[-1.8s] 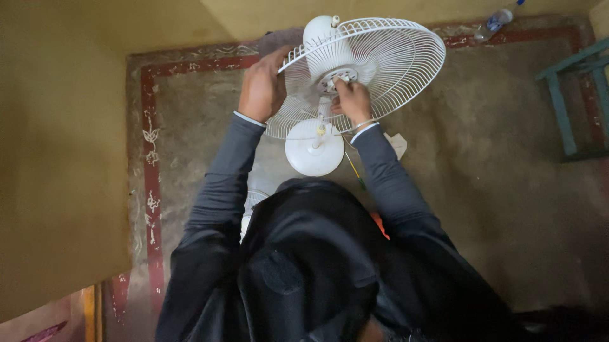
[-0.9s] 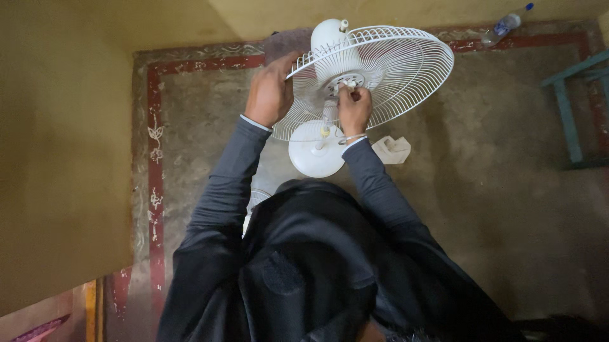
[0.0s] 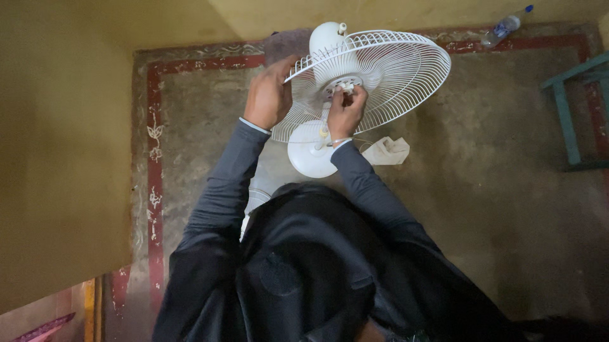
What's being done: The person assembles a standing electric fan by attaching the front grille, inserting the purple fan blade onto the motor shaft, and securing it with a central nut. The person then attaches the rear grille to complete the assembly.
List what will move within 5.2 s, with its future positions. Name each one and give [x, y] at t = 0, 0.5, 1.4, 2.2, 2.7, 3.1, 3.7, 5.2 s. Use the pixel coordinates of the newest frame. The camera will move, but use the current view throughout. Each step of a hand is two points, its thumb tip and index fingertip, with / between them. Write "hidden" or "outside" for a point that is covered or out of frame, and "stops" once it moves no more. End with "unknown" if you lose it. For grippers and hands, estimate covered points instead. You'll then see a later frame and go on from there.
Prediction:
white grille locking nut: [346, 87] [340, 85] [340, 87] [338, 84] [340, 85] [341, 85] [338, 89] [330, 81]
left hand: [286, 80]/[297, 58] [284, 81]/[295, 57] [282, 84]/[295, 57] [285, 83]/[299, 60] [285, 84]/[297, 60] [287, 86]/[301, 63] [286, 90]/[296, 63] [326, 156]/[324, 139]
right hand: [339, 90]/[353, 87] [340, 86]/[347, 87] [348, 91]/[346, 95] [332, 99]/[352, 91] [337, 94]/[350, 92] [338, 93]/[349, 93] [350, 99]/[352, 97] [370, 165]/[372, 163]

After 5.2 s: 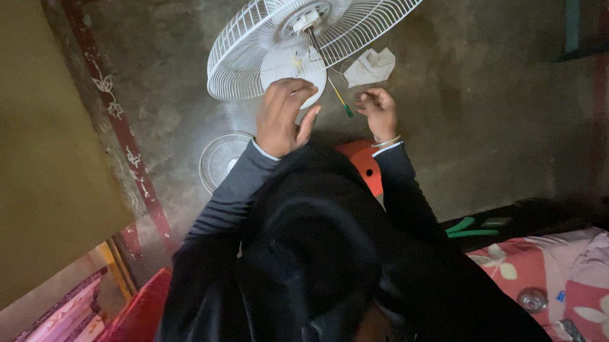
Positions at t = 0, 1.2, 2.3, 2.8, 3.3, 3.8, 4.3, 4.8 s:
left hand: [316, 108]/[310, 90] [320, 89]/[324, 90] [328, 96]/[335, 97] [326, 98]/[340, 95] [327, 100]/[346, 89] [324, 116]/[330, 112] [327, 164]/[329, 158] [347, 185]/[345, 181]
right hand: [363, 97]/[364, 94] [401, 111]/[400, 111] [417, 83]/[415, 82] [415, 67]/[398, 68] [414, 57]/[387, 68] [397, 57]/[374, 75] [362, 48]/[353, 72] [326, 68]/[328, 89]

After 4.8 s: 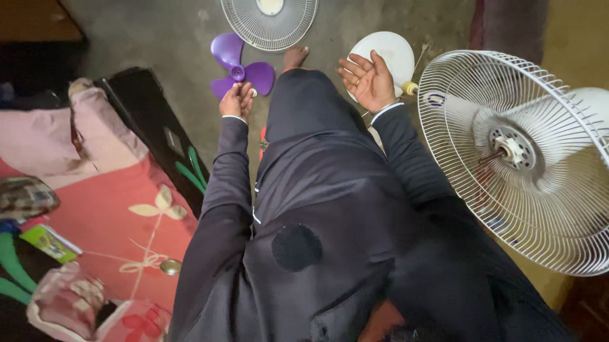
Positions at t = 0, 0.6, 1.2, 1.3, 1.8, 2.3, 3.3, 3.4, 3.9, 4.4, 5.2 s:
purple three-blade fan propeller: [238, 72] [238, 72] [238, 72] [238, 72] [238, 72] [229, 82] outside outside outside outside [548, 123]
white blade cap nut: [253, 92] [253, 92] [253, 92] [253, 92] [253, 92] [234, 84] outside outside outside outside [592, 92]
left hand: [234, 81]/[241, 81] [223, 72]/[226, 73] [242, 34]/[244, 34] [241, 35]/[243, 37] [234, 66]/[233, 75] [230, 77]/[227, 85] outside outside outside outside [572, 91]/outside
right hand: [375, 52]/[350, 56] [339, 11]/[326, 20] outside outside [239, 24]/[241, 21] [243, 54]/[241, 50] outside outside outside outside [547, 134]/[554, 135]

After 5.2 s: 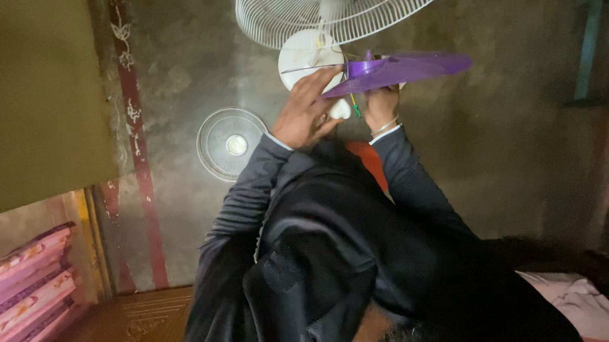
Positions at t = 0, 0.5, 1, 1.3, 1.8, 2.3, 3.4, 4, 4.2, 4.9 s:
purple three-blade fan propeller: [360, 72] [349, 57] [344, 46] [351, 52] [365, 48] [368, 45] [363, 41] [369, 44] [368, 41] [370, 61]
white blade cap nut: [340, 110] [263, 80] [283, 51] [307, 34] [332, 34] [341, 28] [272, 66] [302, 68] [319, 60] hidden
left hand: [336, 124]/[341, 91] [259, 92]/[260, 68] [294, 64]/[298, 61] [318, 54]/[320, 46] [346, 62]/[351, 50] [354, 66]/[357, 49] [278, 84]/[287, 70] [307, 103]/[315, 81] [330, 98]/[332, 75] [324, 35]/outside
right hand: [371, 76]/[373, 68] [350, 58]/[352, 49] [354, 66]/[362, 46] [365, 76]/[373, 58] [373, 68]/[387, 54] [366, 70]/[385, 60] [374, 65]/[372, 61] [367, 67]/[365, 61] [364, 74]/[361, 67] [373, 77]/[370, 67]

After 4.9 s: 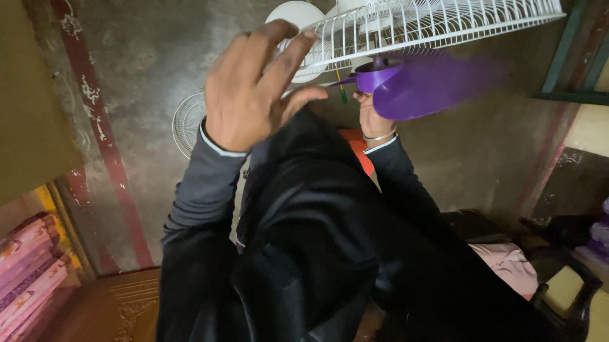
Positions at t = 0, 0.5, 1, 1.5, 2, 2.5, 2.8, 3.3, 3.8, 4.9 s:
purple three-blade fan propeller: [378, 76] [377, 76] [374, 80] [376, 85] [374, 83] [377, 75] [376, 75] [372, 79] [370, 83] [385, 55]
left hand: [317, 91]/[304, 37] [282, 56]/[306, 18] [281, 65]/[306, 27] [281, 72]/[309, 31] [287, 79]/[314, 41] [284, 90]/[313, 46] [279, 93]/[313, 47] [283, 93]/[305, 51] [274, 90]/[304, 57] [302, 144]/[311, 127]
right hand: [381, 85]/[379, 74] [373, 84]/[383, 74] [376, 88]/[391, 78] [381, 94]/[383, 96] [376, 91]/[391, 76] [388, 95]/[381, 72] [358, 90]/[389, 66] [342, 95]/[396, 75] [343, 101]/[364, 89] [355, 107]/[376, 94]

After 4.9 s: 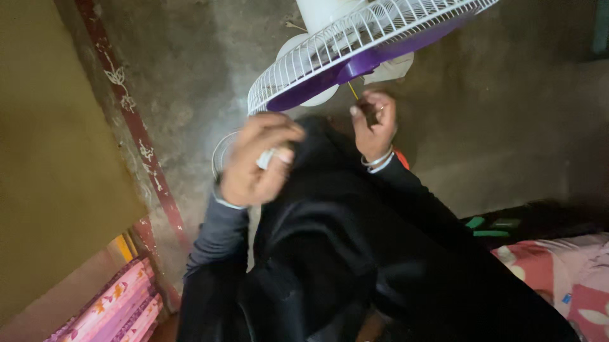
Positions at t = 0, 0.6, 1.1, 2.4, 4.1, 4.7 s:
white blade cap nut: [267, 159] [347, 116] [369, 93] [375, 102] [374, 68] [380, 69]
left hand: [292, 149]/[298, 132] [334, 100]/[353, 99] [353, 99]/[355, 87] [372, 115]/[373, 98] unknown
right hand: [353, 110]/[370, 95] [348, 140]/[364, 110] [366, 104]/[378, 84] [379, 114]/[381, 85] [374, 75]/[377, 66] [374, 76]/[385, 69]

